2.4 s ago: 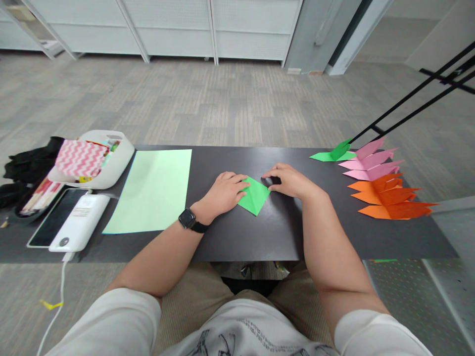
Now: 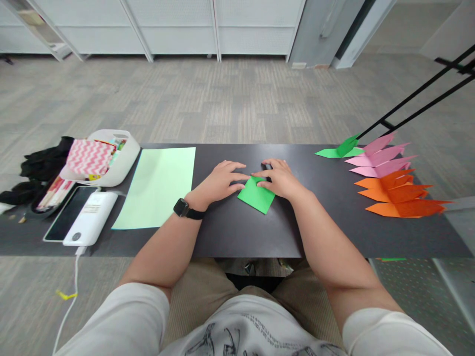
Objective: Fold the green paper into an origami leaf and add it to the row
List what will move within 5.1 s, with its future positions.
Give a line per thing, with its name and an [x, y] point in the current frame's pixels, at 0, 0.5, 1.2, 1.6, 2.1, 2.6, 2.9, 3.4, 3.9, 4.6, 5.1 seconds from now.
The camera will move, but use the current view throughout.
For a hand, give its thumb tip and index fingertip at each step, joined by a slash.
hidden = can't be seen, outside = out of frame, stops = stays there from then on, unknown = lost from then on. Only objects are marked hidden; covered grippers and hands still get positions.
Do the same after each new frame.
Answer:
left hand: [243, 185]/[250, 179] [242, 192]/[249, 183] [250, 191]/[258, 182] [264, 205]/[262, 184] [263, 207]/[265, 183] stops
right hand: [258, 184]/[252, 175] [266, 183]/[259, 178] [271, 185]/[262, 181] [281, 190]/[274, 189] [267, 182]/[262, 177] [268, 183]/[261, 179] [268, 182]/[261, 177] [271, 185]/[264, 180] stops

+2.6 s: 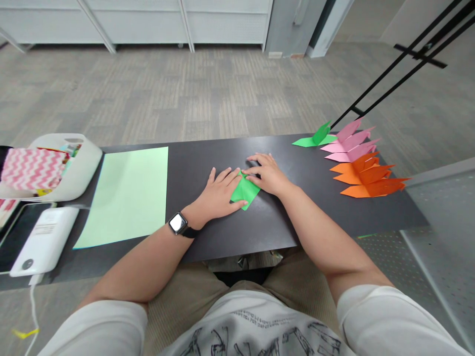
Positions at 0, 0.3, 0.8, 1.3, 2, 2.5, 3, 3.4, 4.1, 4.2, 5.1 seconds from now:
left hand: [245, 202]/[246, 175] [244, 203]/[245, 177] [245, 203]/[246, 176] [246, 204]/[246, 177] [246, 203]/[246, 177] [246, 204]/[246, 176] [246, 206]/[247, 179] [248, 207]/[250, 179] [234, 185]/[246, 176] [230, 184]/[241, 177] [224, 178]/[234, 172]
right hand: [248, 178]/[241, 175] [248, 177]/[241, 172] [252, 179]/[245, 175] [255, 177]/[248, 174] [253, 182]/[247, 178] [255, 180]/[248, 177] [261, 184]/[251, 179] [260, 184]/[251, 177] [255, 185]/[247, 178] stops

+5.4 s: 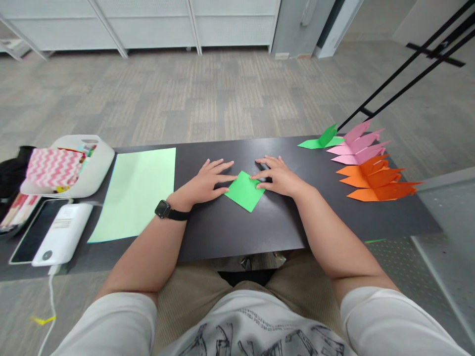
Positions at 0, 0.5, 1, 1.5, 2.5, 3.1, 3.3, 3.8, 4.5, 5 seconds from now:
left hand: [226, 189]/[236, 178] [242, 187]/[245, 180] [245, 192]/[248, 184] [240, 190]/[247, 184] [242, 202]/[246, 183] [242, 206]/[248, 183] [242, 207]/[246, 180] [242, 208]/[245, 190] [244, 203]/[246, 190] [246, 206]/[247, 187]
right hand: [258, 187]/[251, 179] [256, 186]/[249, 178] [265, 182]/[251, 178] [262, 182]/[253, 183] [257, 184]/[250, 186] [248, 187]/[244, 181] stops

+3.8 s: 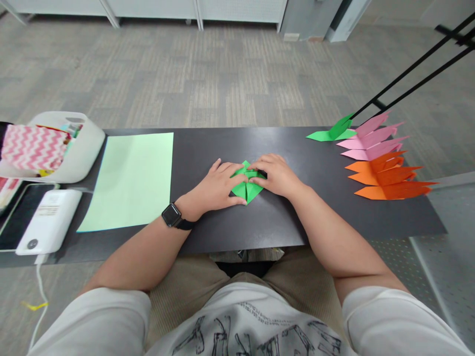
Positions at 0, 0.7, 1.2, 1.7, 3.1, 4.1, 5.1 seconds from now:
right hand: [251, 179]/[247, 172] [254, 179]/[250, 172] [254, 178]/[251, 176] [258, 178]/[254, 175] [259, 178]/[252, 178] [258, 178]/[251, 177] [262, 167]/[262, 164]

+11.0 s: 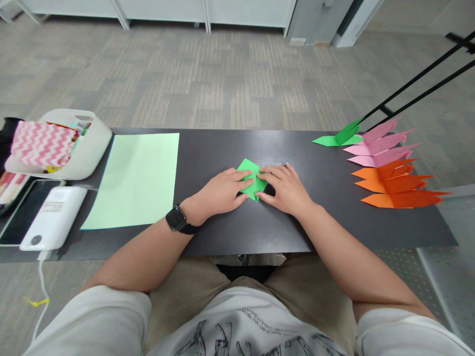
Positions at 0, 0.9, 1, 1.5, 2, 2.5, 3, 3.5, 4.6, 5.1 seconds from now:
left hand: [247, 195]/[254, 183] [247, 195]/[254, 184] [247, 194]/[253, 186] [249, 201]/[255, 192] [249, 210]/[256, 197] [249, 211]/[255, 199] [251, 211]/[258, 200] [250, 212]/[257, 202] [230, 173]/[239, 171] [245, 193]/[247, 192]
right hand: [258, 192]/[255, 179] [259, 194]/[255, 178] [259, 193]/[255, 179] [261, 192]/[256, 179] [263, 190]/[256, 185] [265, 189]/[257, 185] [259, 187]/[256, 173] [262, 171]/[263, 160] [261, 177]/[252, 174] [266, 172]/[252, 175]

